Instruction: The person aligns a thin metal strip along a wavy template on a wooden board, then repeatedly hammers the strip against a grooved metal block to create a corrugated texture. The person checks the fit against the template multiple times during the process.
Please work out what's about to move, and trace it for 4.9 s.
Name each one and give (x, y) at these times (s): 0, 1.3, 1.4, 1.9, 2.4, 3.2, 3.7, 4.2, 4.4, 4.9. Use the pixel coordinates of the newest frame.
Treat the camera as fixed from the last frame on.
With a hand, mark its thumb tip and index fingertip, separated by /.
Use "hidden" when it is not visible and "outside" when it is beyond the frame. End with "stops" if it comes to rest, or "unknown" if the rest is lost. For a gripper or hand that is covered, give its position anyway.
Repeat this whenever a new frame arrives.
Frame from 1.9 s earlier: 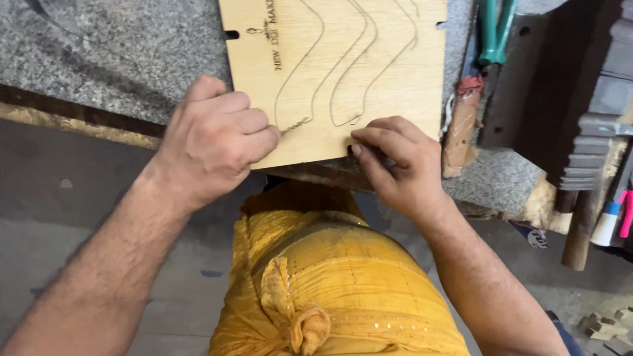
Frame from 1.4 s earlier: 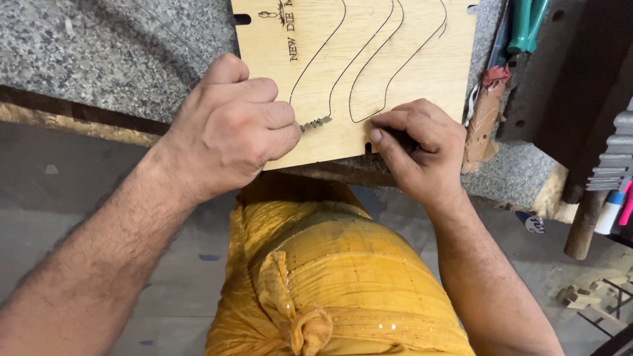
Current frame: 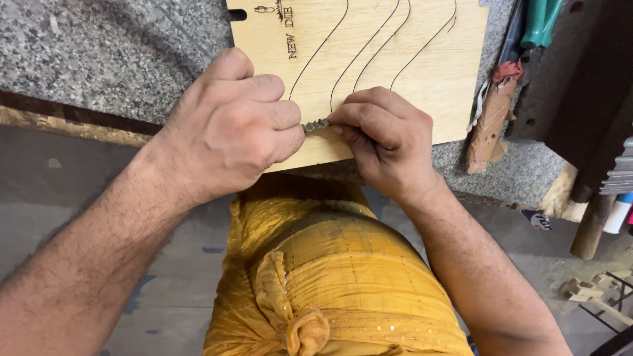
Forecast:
thin metal strip with corrugated end: (307, 128) (514, 247) (514, 233) (529, 199) (540, 199) (533, 201) (536, 203) (533, 185) (528, 188) (532, 203)
chisel-peen hammer with wooden handle: (597, 213) (597, 213) (597, 213) (597, 213) outside (577, 299) (589, 328) (558, 293) (569, 295) (616, 348)
left hand: (288, 138)/(279, 143) (509, 267)/(506, 234) (514, 251)/(506, 223) (529, 215)/(522, 206) (543, 213)/(530, 209) (536, 218)/(523, 212) (534, 219)/(527, 210) (526, 217)/(519, 209) (525, 216)/(519, 210) (533, 217)/(526, 208)
right hand: (338, 122)/(337, 115) (572, 226)/(577, 207) (566, 218)/(570, 205) (552, 197)/(570, 193) (554, 191)/(560, 194) (523, 337)/(498, 331) (498, 339)/(516, 327) (494, 339)/(525, 327) (498, 343)/(533, 328) (499, 345)/(526, 331)

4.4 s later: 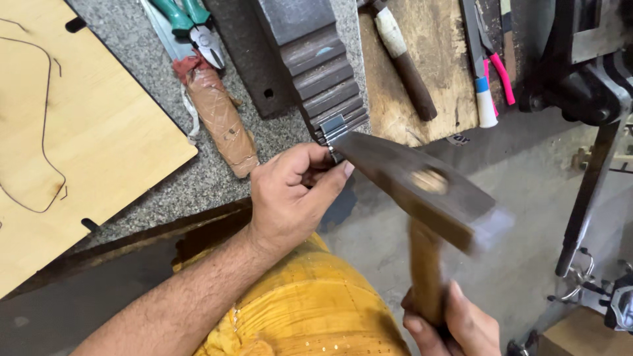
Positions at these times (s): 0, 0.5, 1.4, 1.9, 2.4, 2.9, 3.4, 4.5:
thin metal strip with corrugated end: (335, 133) (345, 148) (341, 118) (268, 195) (12, 212) outside outside outside
chisel-peen hammer with wooden handle: (426, 242) (502, 293) (421, 240) (460, 87) (384, 112) (260, 153) stops
left hand: (346, 167)/(340, 161) (353, 164)/(343, 157) (354, 159)/(347, 152) (270, 225)/(264, 198) outside/(7, 224) outside outside outside
right hand: (409, 316)/(440, 286) (417, 316)/(432, 294) (418, 295)/(465, 269) (450, 166)/(480, 131) (377, 142)/(380, 124) (67, 168)/(37, 151) (32, 165)/(6, 158) (53, 158)/(27, 163)

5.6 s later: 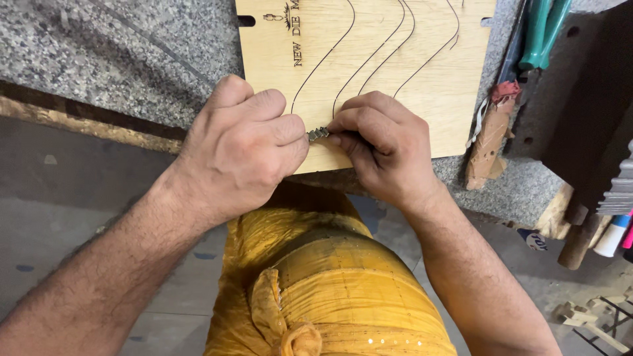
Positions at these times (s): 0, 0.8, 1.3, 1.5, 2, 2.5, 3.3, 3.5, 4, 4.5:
thin metal strip with corrugated end: (314, 134) (457, 111) (595, 164) (622, 174) (619, 173) (619, 185) (624, 202) stops
chisel-peen hammer with wooden handle: (586, 229) (586, 229) (586, 229) (586, 229) outside outside outside (586, 330) (569, 331) outside
left hand: (295, 152)/(284, 155) (468, 192)/(458, 162) (567, 202)/(572, 193) (591, 207)/(603, 198) (590, 204)/(601, 196) (588, 213)/(600, 203) (592, 217)/(606, 212) stops
right hand: (332, 135)/(336, 123) (495, 207)/(502, 218) (554, 228)/(571, 228) (536, 217)/(556, 214) (546, 214)/(548, 218) (541, 352)/(547, 315) outside outside outside outside

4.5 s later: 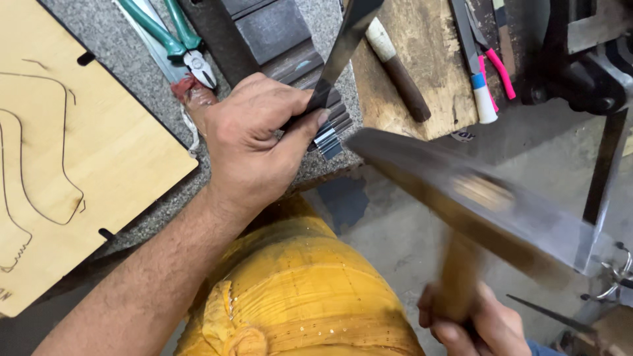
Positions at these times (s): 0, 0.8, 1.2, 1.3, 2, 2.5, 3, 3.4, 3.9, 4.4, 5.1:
thin metal strip with corrugated end: (332, 71) outside outside outside (6, 224) (19, 221) (20, 223) (17, 225) (17, 224) (16, 225) outside
chisel-peen hammer with wooden handle: (463, 257) (444, 84) (391, 132) stops
left hand: (319, 109)/(318, 99) outside outside outside outside outside outside outside outside outside outside
right hand: (433, 309)/(440, 275) (448, 146)/(469, 116) (355, 161)/(355, 140) (243, 201)/(231, 185) (42, 197)/(22, 201) (56, 194)/(34, 200) (59, 195)/(31, 203) (55, 202)/(29, 205) (52, 205)/(27, 206) (56, 200)/(33, 205) (28, 235)/(12, 232)

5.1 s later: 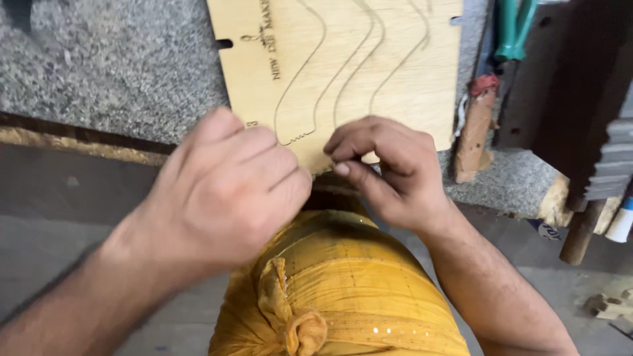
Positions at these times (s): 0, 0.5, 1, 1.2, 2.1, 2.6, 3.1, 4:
thin metal strip with corrugated end: (318, 173) (430, 268) (527, 246) (541, 230) (557, 205) (549, 206) (551, 204) (561, 197)
chisel-peen hammer with wooden handle: (586, 222) (586, 222) (586, 222) (586, 222) (606, 175) outside (550, 297) (581, 321)
left hand: (294, 190)/(285, 189) (420, 288)/(434, 258) (516, 265)/(519, 240) (534, 249)/(536, 224) (559, 224)/(547, 210) (553, 222)/(543, 213) (553, 222)/(540, 215) (563, 214)/(552, 210)
right hand: (336, 162)/(340, 156) (444, 253)/(447, 228) (586, 215)/(605, 204) (561, 210)/(580, 202) (573, 202)/(573, 203) (599, 337)/(603, 297) (529, 350)/(511, 343) (522, 347)/(520, 332)

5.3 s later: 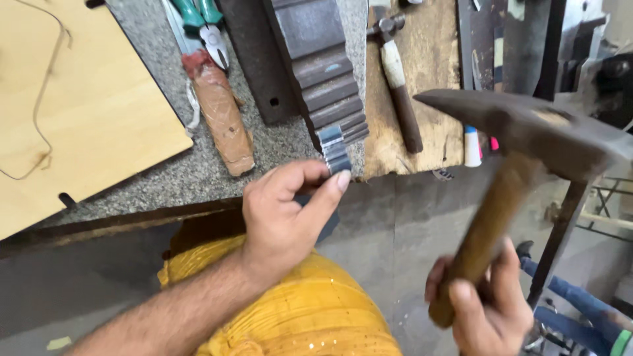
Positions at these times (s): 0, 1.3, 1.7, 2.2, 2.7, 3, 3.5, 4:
thin metal strip with corrugated end: (336, 158) outside outside outside outside outside stops
chisel-peen hammer with wooden handle: (500, 203) (324, 186) stops
left hand: (343, 179)/(333, 177) outside outside outside outside outside outside outside
right hand: (456, 283)/(476, 243) (23, 175)/outside (45, 164)/(15, 167) (37, 171)/(10, 173) (45, 167)/(10, 167) (38, 168)/(6, 167) (39, 175)/(13, 177) (63, 171)/(17, 176)

